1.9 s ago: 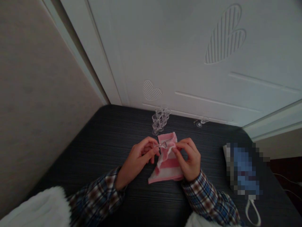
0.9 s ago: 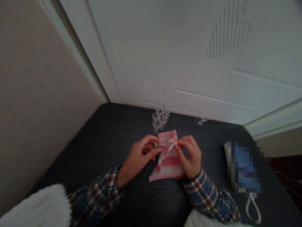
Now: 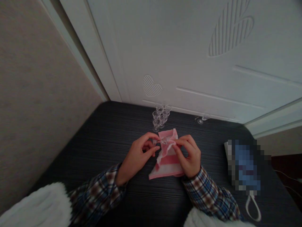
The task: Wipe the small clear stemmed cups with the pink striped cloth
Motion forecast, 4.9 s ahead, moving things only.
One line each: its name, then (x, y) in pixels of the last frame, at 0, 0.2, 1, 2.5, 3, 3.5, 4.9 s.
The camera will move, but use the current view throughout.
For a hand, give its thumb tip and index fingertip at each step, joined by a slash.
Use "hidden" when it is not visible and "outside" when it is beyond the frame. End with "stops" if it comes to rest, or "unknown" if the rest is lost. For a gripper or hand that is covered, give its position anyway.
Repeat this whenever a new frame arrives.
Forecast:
left hand: (160, 147)/(160, 141) (161, 148)/(160, 142) (160, 145)/(161, 145) (160, 147)/(160, 142) (159, 143)/(161, 142) (159, 143)/(159, 149) (161, 145)/(161, 140)

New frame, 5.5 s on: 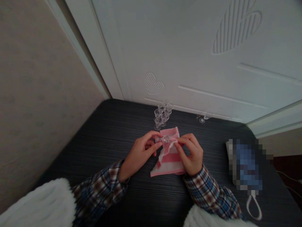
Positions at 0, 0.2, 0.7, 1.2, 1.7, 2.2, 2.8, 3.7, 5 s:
small clear stemmed cup: (163, 139) (162, 138) (160, 137) (160, 138) (165, 144) (163, 144) (166, 143) (166, 147) (162, 148)
left hand: (163, 143)/(163, 139) (161, 141)/(162, 137) (160, 139)/(160, 136) (163, 143)/(161, 139) (163, 152)/(166, 148) (163, 150)/(164, 143) (164, 150)/(164, 144) (165, 152)/(166, 141) (166, 155)/(169, 146)
right hand: (177, 143)/(173, 143) (176, 143)/(174, 144) (179, 141)/(176, 142) (178, 140)/(175, 140) (175, 145)/(171, 135) (171, 148)/(169, 137) (169, 149)/(168, 137) (165, 151)/(166, 143) (160, 155)/(164, 146)

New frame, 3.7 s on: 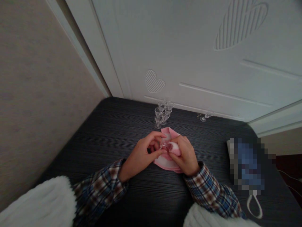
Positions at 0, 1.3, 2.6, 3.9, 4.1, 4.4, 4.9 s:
pink striped cloth: (168, 154) (166, 155) (161, 162) (157, 163) stops
left hand: (165, 150)/(166, 139) (166, 153)/(169, 144) (167, 150)/(172, 145) (163, 146)/(166, 149) (163, 148)/(166, 148) stops
right hand: (165, 149)/(166, 141) (160, 153)/(164, 144) (174, 142)/(170, 143) (172, 148)/(171, 145) (173, 146)/(171, 142) (174, 149)/(170, 148) (171, 144)/(169, 147)

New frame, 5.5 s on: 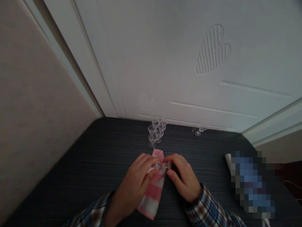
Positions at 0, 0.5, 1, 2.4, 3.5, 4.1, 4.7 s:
small clear stemmed cup: (163, 166) (164, 168) (165, 168) (165, 168) (165, 167) (164, 169) (167, 171)
pink striped cloth: (153, 187) (152, 186) (154, 186) (155, 182) (155, 182) (154, 181) (152, 182)
left hand: (156, 169)/(162, 165) (156, 166)/(161, 169) (162, 175)/(164, 167) (160, 169)/(165, 164) (160, 168)/(165, 165) (157, 164)/(161, 165) (156, 162)/(159, 165)
right hand: (167, 169)/(164, 164) (164, 173)/(166, 173) (168, 171)/(168, 170) (168, 174)/(165, 165) (165, 173)/(164, 165) (170, 169)/(167, 170) (169, 166)/(166, 167)

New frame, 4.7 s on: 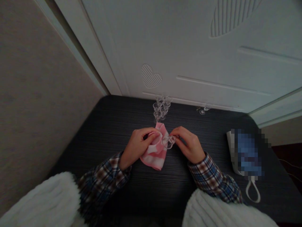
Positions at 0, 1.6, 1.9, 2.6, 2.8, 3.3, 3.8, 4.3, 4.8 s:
small clear stemmed cup: (169, 141) hidden (202, 162) hidden hidden hidden hidden hidden hidden
pink striped cloth: (156, 149) hidden (158, 190) hidden hidden hidden hidden hidden hidden

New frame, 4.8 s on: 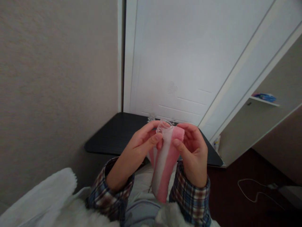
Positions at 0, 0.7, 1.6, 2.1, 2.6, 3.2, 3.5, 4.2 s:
small clear stemmed cup: (162, 129) (156, 128) (160, 133) (168, 129) (169, 132) (165, 136) (163, 134) (159, 133)
pink striped cloth: (165, 158) (164, 157) (155, 164) (160, 160) (163, 165) (163, 170) (158, 170) (159, 168)
left hand: (165, 133)/(169, 129) (159, 132)/(160, 117) (164, 134)/(163, 133) (161, 136)/(164, 127) (161, 134)/(164, 136) (165, 141)/(168, 134) (162, 138)/(165, 132) (161, 134)/(159, 138)
right hand: (172, 136)/(178, 127) (178, 131)/(167, 129) (168, 138)/(169, 138) (177, 132)/(178, 137) (178, 136)/(176, 138) (175, 139)/(175, 142) (173, 138)/(172, 142) (171, 138)/(169, 138)

